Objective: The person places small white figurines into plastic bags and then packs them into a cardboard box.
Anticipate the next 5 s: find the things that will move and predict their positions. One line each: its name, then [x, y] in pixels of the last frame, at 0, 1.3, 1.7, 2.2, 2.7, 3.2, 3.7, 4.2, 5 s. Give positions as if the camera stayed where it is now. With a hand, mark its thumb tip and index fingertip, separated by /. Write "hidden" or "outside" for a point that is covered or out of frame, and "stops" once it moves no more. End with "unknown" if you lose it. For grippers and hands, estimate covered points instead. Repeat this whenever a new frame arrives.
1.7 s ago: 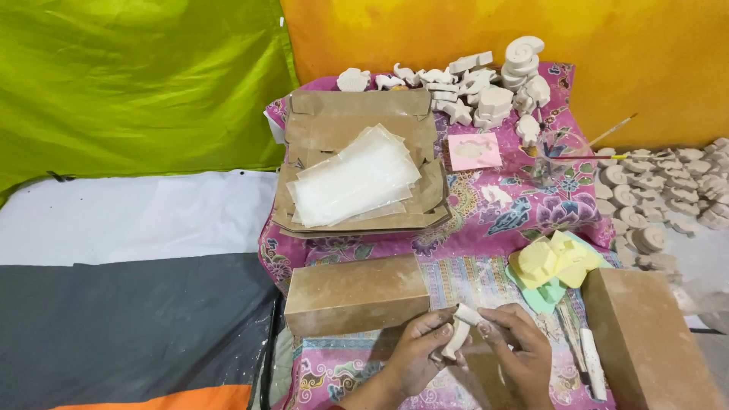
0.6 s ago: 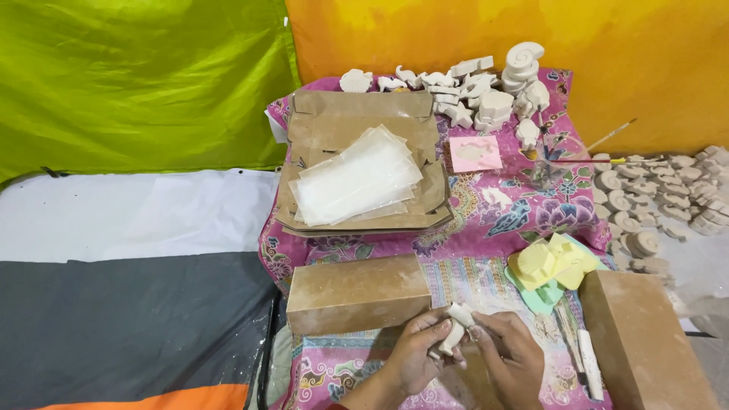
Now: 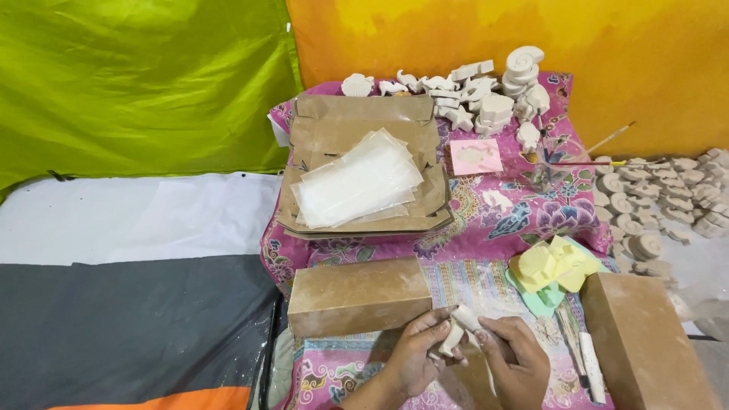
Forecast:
white dolphin figurine: [451, 338] [452, 336] [458, 328] [464, 329] [458, 327] [457, 329] [454, 328] [456, 337] [459, 332]
white rolled sanding stick: [476, 329] [477, 334] [487, 338] [472, 347] [468, 348] [469, 349] [469, 353] [486, 327] [492, 316]
left hand: [446, 326]/[459, 310] [446, 326]/[459, 312] [447, 330]/[462, 304] [449, 345]/[465, 308] [442, 343]/[462, 304] [441, 347]/[461, 307] [438, 345]/[457, 309] [441, 346]/[463, 316] [444, 345]/[465, 315]
right hand: [478, 340]/[481, 322] [482, 346]/[485, 327] [492, 349]/[495, 333] [473, 352]/[470, 335] [478, 359]/[470, 344] [482, 363]/[475, 345] [480, 367]/[474, 351] [492, 339]/[493, 324] [497, 328]/[499, 311]

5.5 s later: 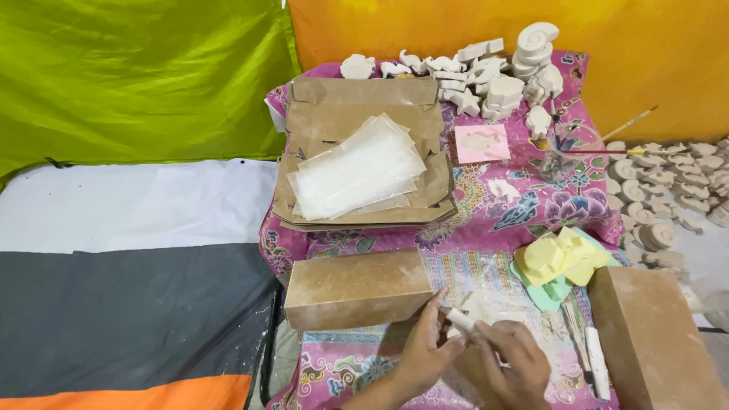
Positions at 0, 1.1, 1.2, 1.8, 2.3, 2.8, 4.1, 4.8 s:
white rolled sanding stick: [473, 329] [479, 327] [485, 318] [503, 333] [503, 320] [484, 326] [491, 342] [489, 327]
left hand: [462, 344]/[447, 283] [460, 341]/[458, 302] [460, 340]/[461, 302] [458, 336]/[468, 303] [459, 342]/[440, 284] [461, 342]/[451, 306] [452, 329]/[461, 295] [448, 329]/[458, 295]
right hand: [482, 340]/[483, 326] [487, 343]/[488, 328] [492, 335]/[492, 317] [515, 343]/[509, 328] [508, 336]/[511, 318] [493, 343]/[493, 322] [496, 352]/[492, 339] [496, 343]/[497, 328]

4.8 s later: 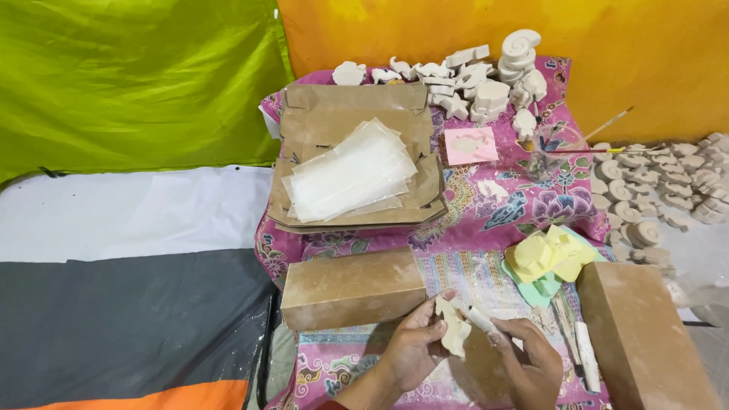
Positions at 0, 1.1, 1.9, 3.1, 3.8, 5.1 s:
white dolphin figurine: [453, 327] [453, 324] [454, 325] [452, 324] [448, 322] [435, 323]
white rolled sanding stick: [485, 326] [471, 342] [465, 352] [494, 324] [490, 316] [469, 323]
left hand: [445, 328]/[454, 295] [447, 322]/[453, 292] [447, 330]/[456, 294] [450, 338]/[435, 292] [454, 340]/[434, 314] [454, 336]/[423, 317]
right hand: [492, 341]/[493, 327] [479, 352]/[470, 336] [477, 363]/[467, 348] [501, 343]/[505, 328] [492, 329]/[499, 313] [470, 342]/[471, 320]

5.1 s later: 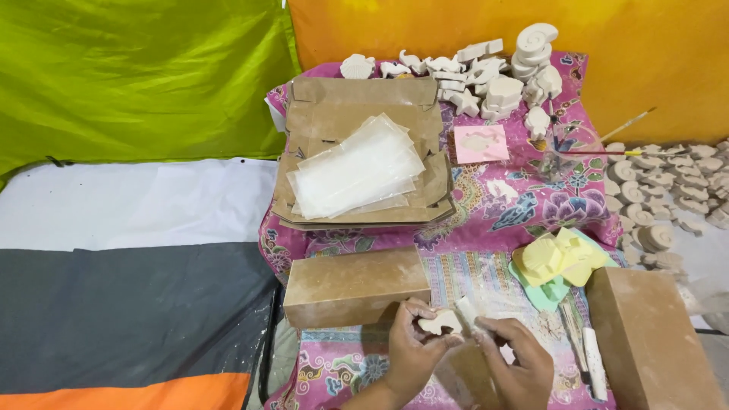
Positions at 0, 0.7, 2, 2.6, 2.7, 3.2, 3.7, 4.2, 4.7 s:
white dolphin figurine: [441, 323] [448, 319] [451, 329] [449, 334] [453, 332] [448, 337] [446, 335] [452, 335] [457, 329]
white rolled sanding stick: [476, 325] [501, 325] [489, 327] [478, 344] [494, 326] [471, 352] [464, 333] [497, 321] [519, 359]
left hand: [460, 338]/[429, 317] [454, 337]/[428, 309] [437, 312]/[463, 314] [439, 311]/[473, 314] [437, 313]/[462, 321] [440, 321]/[471, 323] [438, 321]/[457, 327] [436, 319]/[460, 324] [449, 311]/[467, 297]
right hand: [476, 344]/[479, 322] [500, 332]/[507, 301] [488, 329]/[487, 307] [467, 343]/[471, 326] [488, 330]/[491, 313] [460, 348]/[463, 331] [464, 337]/[465, 319] [492, 324]/[493, 308] [479, 341]/[477, 303]

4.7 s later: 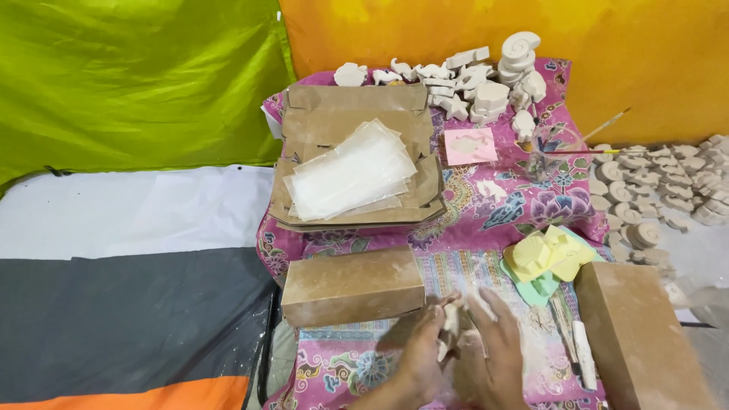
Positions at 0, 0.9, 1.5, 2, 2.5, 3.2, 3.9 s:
white dolphin figurine: [449, 327] [465, 318] [464, 301] [457, 306] [451, 307] [465, 306] [481, 305]
left hand: [440, 310]/[457, 296] [463, 313]/[472, 300] [462, 308]/[469, 286] [456, 311]/[465, 287] [449, 305]/[455, 287] [467, 317]/[482, 310] [489, 347]/[473, 301]
right hand: [470, 337]/[466, 301] [443, 326]/[450, 287] [462, 319]/[465, 280] [458, 330]/[463, 299] [454, 342]/[458, 303] [488, 315]/[472, 288] [480, 325]/[480, 289]

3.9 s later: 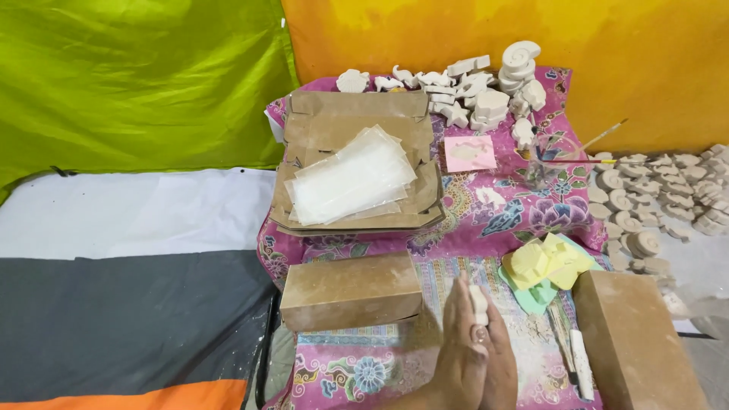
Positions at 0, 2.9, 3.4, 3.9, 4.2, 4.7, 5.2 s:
white dolphin figurine: [478, 307] [387, 312] [417, 365] [407, 357] [443, 354] [465, 350] [487, 362]
clear plastic bag: hidden hidden hidden [468, 355] [460, 337] [470, 319] [448, 330]
left hand: [485, 349]/[471, 303] [387, 299]/[405, 292] [417, 352]/[425, 343] [411, 355]/[421, 340] [450, 369]/[453, 340] [445, 350]/[470, 325] [431, 334]/[416, 315]

